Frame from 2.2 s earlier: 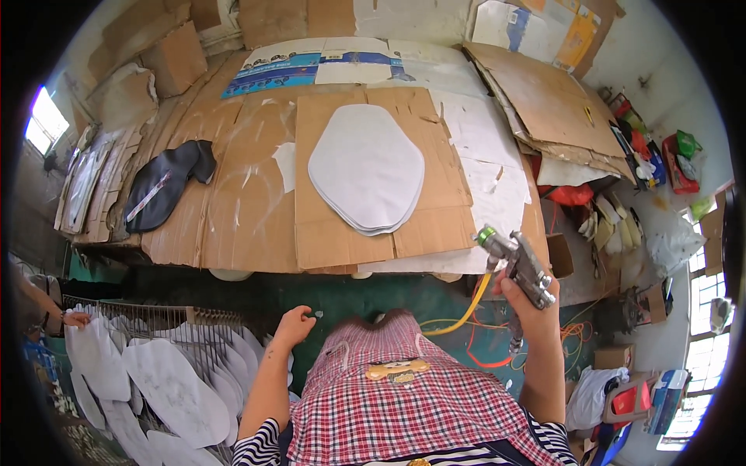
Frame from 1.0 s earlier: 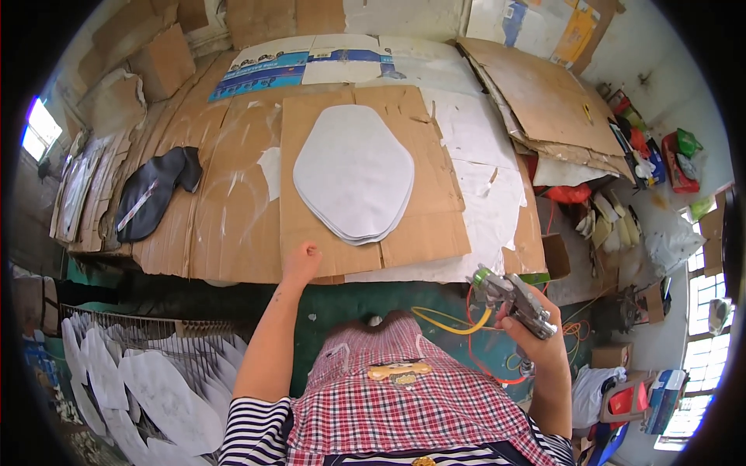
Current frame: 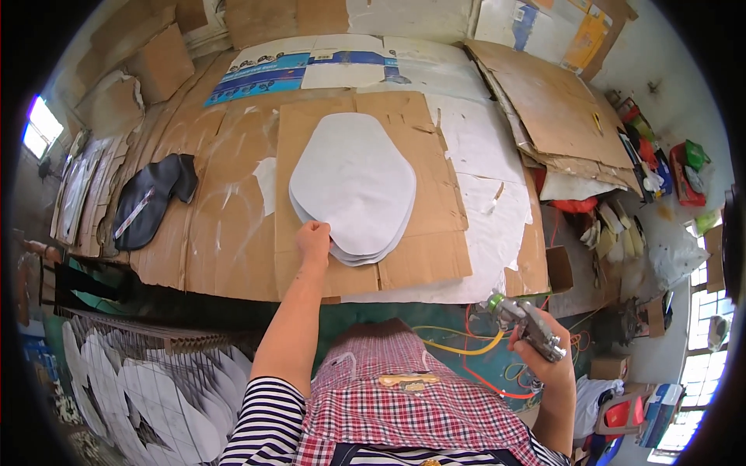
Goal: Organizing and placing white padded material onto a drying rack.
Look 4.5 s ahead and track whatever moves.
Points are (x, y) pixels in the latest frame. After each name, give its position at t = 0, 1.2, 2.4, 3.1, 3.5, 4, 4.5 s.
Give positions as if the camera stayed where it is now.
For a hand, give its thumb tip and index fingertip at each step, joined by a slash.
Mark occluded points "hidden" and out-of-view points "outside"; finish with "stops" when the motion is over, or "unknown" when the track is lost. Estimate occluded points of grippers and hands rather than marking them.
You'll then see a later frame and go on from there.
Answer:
metal spray gun with green nozzle: (527, 324) (400, 313) (465, 316) (509, 360) (515, 357) (493, 360) (517, 343)
white padded seat cover: (352, 185) (116, 385) outside stops
left hand: (326, 226)/(326, 226) (127, 331)/(126, 297) (161, 387)/(143, 381) (248, 309)/(242, 298) (253, 315)/(248, 305) (264, 306)/(259, 297) (271, 295)/(268, 289)
right hand: (516, 343)/(522, 308) (398, 347)/(389, 304) (452, 345)/(452, 302) (500, 373)/(507, 337) (502, 372)/(513, 334) (477, 381)/(486, 340) (500, 359)/(509, 324)

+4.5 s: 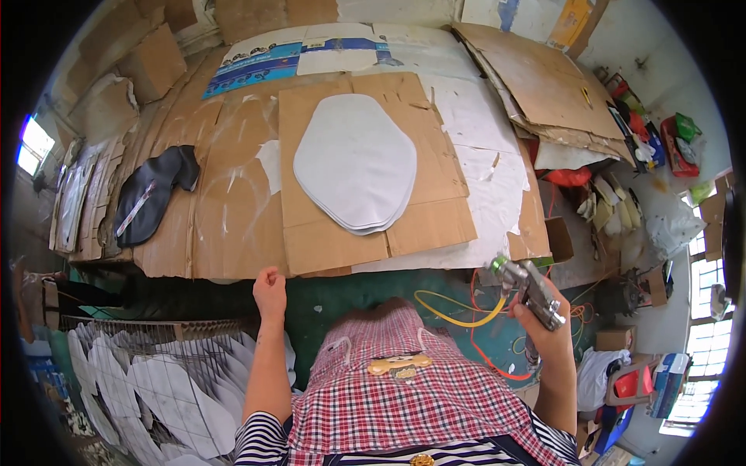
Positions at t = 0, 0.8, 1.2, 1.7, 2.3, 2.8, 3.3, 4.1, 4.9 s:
metal spray gun with green nozzle: (530, 290) (526, 299) (537, 252) (540, 268) (548, 255) (522, 254) (389, 253) (436, 258) (519, 300)
white padded seat cover: (356, 161) (356, 161) (356, 161) (355, 159) (356, 157) (334, 167) (112, 336) (177, 406) (177, 406)
left hand: (279, 275)/(276, 269) (334, 216)/(322, 208) (332, 213)/(326, 211) (337, 204)/(334, 202) (346, 207)/(338, 195) (292, 194)/(284, 170) (108, 405)/(89, 380) (171, 402)/(149, 406) (269, 284)/(248, 269)
right hand: (516, 308)/(520, 273) (516, 321)/(518, 282) (520, 275)/(524, 241) (528, 286)/(529, 253) (533, 278)/(535, 245) (515, 283)/(511, 247) (397, 286)/(384, 248) (438, 291)/(426, 245) (508, 319)/(511, 283)

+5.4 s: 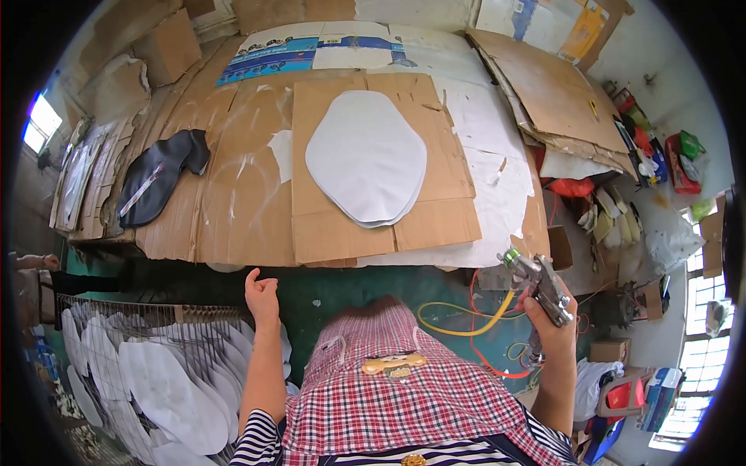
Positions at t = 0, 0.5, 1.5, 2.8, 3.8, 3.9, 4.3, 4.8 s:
metal spray gun with green nozzle: (541, 284) (515, 263) (539, 299) (526, 244) (535, 240) (532, 232) (531, 268) (493, 258)
white padded seat cover: (366, 156) (366, 156) (366, 156) (366, 156) (365, 157) (367, 157) (366, 153) (336, 175)
left hand: (273, 281)/(258, 269) (282, 277)/(273, 267) (302, 269)/(297, 260) (336, 201)/(327, 194) (341, 195)/(336, 194) (342, 197)/(336, 195) (353, 201)/(347, 191) (291, 194)/(286, 166)
right hand: (524, 303)/(531, 270) (496, 285)/(501, 250) (524, 321)/(533, 284) (511, 266)/(516, 232) (522, 260)/(524, 231) (520, 251)/(523, 225) (522, 288)/(524, 255) (485, 285)/(483, 246)

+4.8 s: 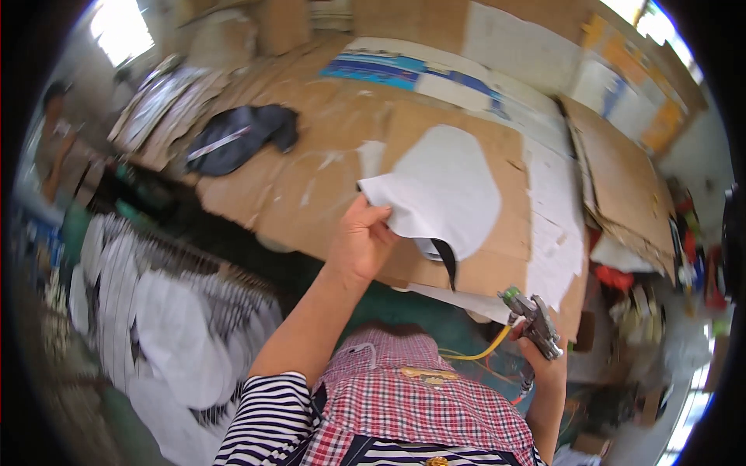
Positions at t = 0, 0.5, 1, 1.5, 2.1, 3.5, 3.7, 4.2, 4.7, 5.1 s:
metal spray gun with green nozzle: (534, 320) (448, 272) (395, 282) (316, 308) (350, 308) (554, 349) (553, 360) (539, 353) (552, 358) (565, 368)
white padded seat cover: (429, 204) (135, 326) (103, 339) (71, 313) (110, 342) stops
left hand: (383, 206)/(384, 179) (108, 336)/(93, 286) (48, 344)/(42, 327) (53, 355)/(52, 346) (123, 360)/(121, 362) (300, 282)/(299, 273) (301, 292)/(301, 284) (302, 302)/(302, 293) (301, 304)/(302, 296) (315, 297)/(315, 289)
right hand: (520, 342)/(528, 307) (447, 298)/(443, 270) (391, 305)/(388, 278) (313, 331)/(313, 303) (349, 333)/(347, 301) (535, 361)/(548, 335) (535, 372)/(550, 345) (521, 366)/(534, 337) (538, 369)/(550, 342) (547, 381)/(562, 353)

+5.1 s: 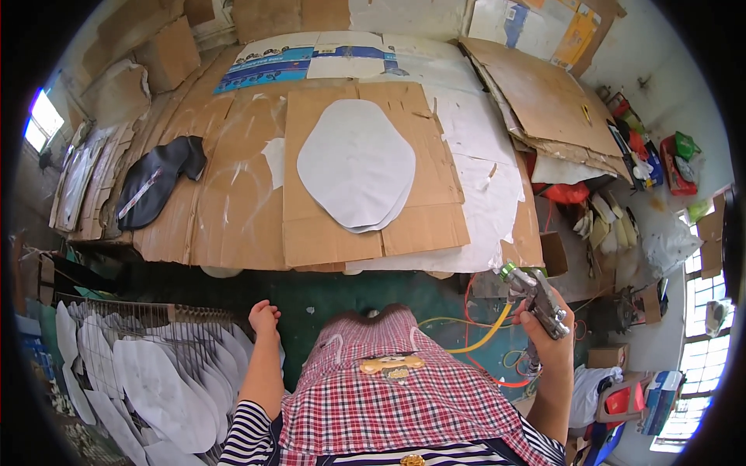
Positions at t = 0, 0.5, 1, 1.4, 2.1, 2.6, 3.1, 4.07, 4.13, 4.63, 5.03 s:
metal spray gun with green nozzle: (537, 298) (503, 273) (521, 265) (513, 273) (522, 269) (523, 243) (465, 209) (269, 275) (255, 282) (234, 297) (245, 299)
white padded seat cover: (356, 164) (356, 164) (356, 164) (356, 164) (354, 159) (350, 153) (222, 220) (47, 356) (58, 381) (58, 395) (46, 363)
left hand: (270, 309)/(268, 300) (282, 272)/(278, 265) (309, 223)/(307, 218) (321, 211)/(316, 207) (328, 203)/(326, 202) (338, 199)/(330, 187) (163, 229)/(165, 182) unknown
right hand: (522, 317)/(529, 283) (489, 293)/(492, 258) (510, 281)/(514, 250) (506, 292)/(508, 259) (516, 287)/(517, 254) (513, 265)/(511, 235) (463, 232)/(455, 214) (266, 302)/(266, 266) (252, 307)/(250, 271) (237, 327)/(232, 288) (246, 326)/(244, 285)

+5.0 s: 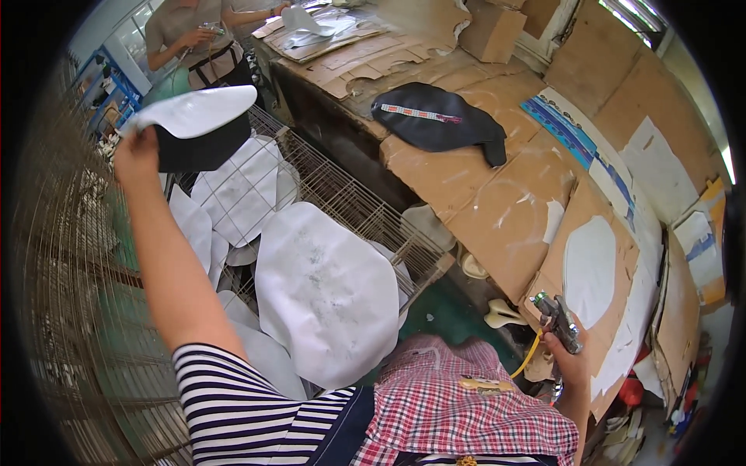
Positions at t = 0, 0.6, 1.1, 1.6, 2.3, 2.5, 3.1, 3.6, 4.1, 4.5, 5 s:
metal spray gun with green nozzle: (558, 320) (546, 314) (538, 300) (563, 311) (559, 301) (559, 299) (543, 296) (542, 290) (538, 307) (547, 312) (558, 318)
white padded seat cover: (196, 126) (233, 195) stops
hinged wire rack shelf: hidden hidden hidden (74, 341) (68, 338) (79, 335) (207, 299) (277, 342) (307, 349) stops
left hand: (130, 129)/(132, 121) (179, 241)/(169, 243) unknown
right hand: (549, 336)/(555, 310) (537, 333)/(541, 306) (532, 317)/(531, 294) (559, 324)/(557, 306) (557, 314)/(553, 303) (557, 308)/(547, 292) (541, 308)/(529, 287) (539, 303)/(530, 276) (539, 320)/(535, 311) (549, 324)/(547, 315) (558, 332)/(555, 315)

